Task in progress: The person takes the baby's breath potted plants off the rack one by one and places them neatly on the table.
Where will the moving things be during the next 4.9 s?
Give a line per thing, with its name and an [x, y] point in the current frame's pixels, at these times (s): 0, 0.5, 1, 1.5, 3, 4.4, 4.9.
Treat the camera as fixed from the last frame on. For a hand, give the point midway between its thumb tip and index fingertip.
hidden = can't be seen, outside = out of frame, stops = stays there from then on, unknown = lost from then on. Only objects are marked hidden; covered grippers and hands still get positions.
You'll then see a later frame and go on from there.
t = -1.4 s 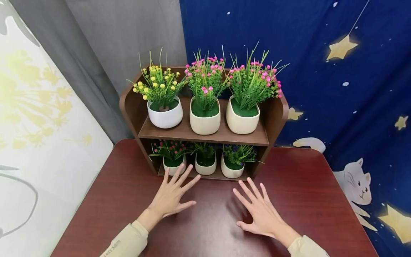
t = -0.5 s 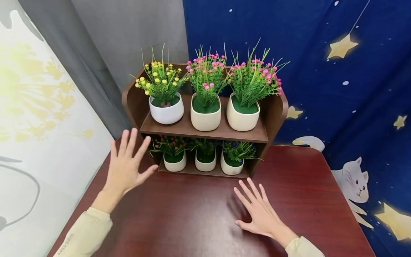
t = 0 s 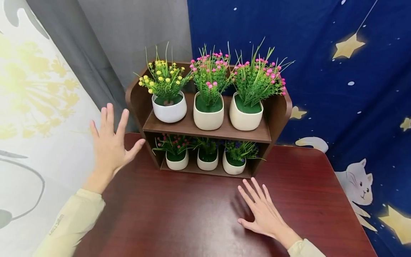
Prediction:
left hand: [130, 127] [126, 99] [131, 88] stops
right hand: [235, 204] [236, 205] [239, 206] [236, 205] [188, 151] [167, 110] [165, 102]

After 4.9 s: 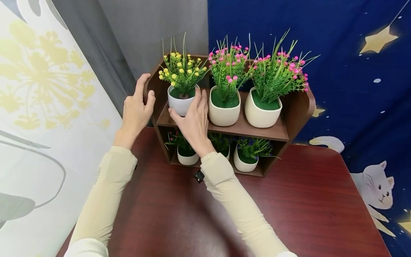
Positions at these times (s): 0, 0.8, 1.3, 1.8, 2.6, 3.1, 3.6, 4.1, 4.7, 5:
yellow flower plant in round white pot: [183, 89] [179, 99] [189, 137] [221, 173] [300, 200] [338, 188] [348, 177] [350, 167] [354, 163] [354, 164]
right hand: [180, 97] [179, 108] [193, 146] [224, 181] [300, 214] [333, 202] [345, 188] [344, 179] [348, 173] [348, 174]

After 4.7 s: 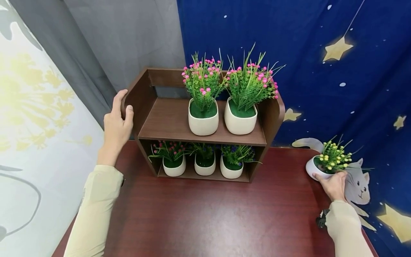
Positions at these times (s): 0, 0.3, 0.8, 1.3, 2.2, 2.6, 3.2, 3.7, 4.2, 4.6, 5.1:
pink flower plant in cream pot: [204, 103] [204, 103] [204, 103] [204, 103] [204, 103] [204, 103] [204, 103] [204, 103] [203, 102] [200, 107] [206, 125]
right hand: [327, 172] [327, 172] [330, 186] [306, 196] [253, 182] [221, 159] [205, 132] [199, 122] [198, 118] [199, 125] [208, 151]

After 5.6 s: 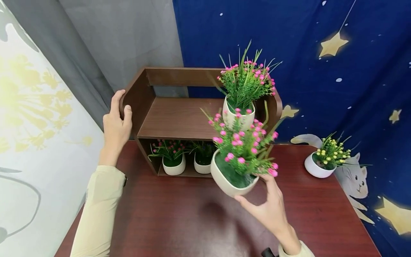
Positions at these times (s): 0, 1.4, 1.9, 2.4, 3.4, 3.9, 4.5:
pink flower plant in cream pot: [239, 158] [304, 172] [298, 165] [298, 160] stops
right hand: [243, 184] [301, 193] [297, 183] [296, 177] [293, 170] [301, 168] [298, 184]

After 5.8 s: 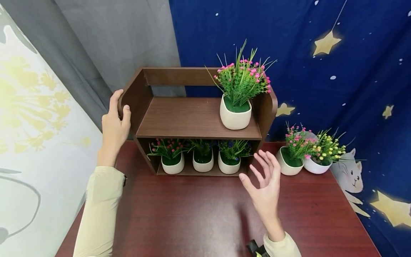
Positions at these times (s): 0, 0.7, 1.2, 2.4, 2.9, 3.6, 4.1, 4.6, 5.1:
pink flower plant with long grass in cream pot: [238, 96] [238, 96] [238, 97] [240, 103] [242, 119] [255, 161] [277, 186] [279, 178] [272, 166]
right hand: [251, 164] [237, 127] [234, 116] [235, 122] [238, 141] [255, 186] [275, 208] [278, 199] [271, 181]

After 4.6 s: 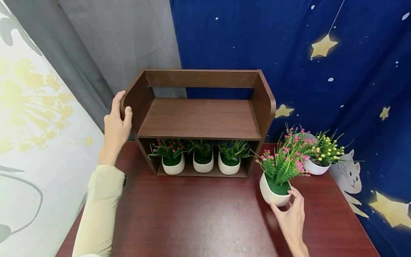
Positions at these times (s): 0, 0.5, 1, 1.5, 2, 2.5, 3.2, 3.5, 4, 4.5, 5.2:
pink flower plant with long grass in cream pot: [278, 178] [271, 166] [267, 157] [265, 154] stops
right hand: [277, 199] [270, 182] [264, 172] [262, 168] [260, 166] [264, 167] [251, 176] [238, 177] [230, 171] [229, 167] [227, 164]

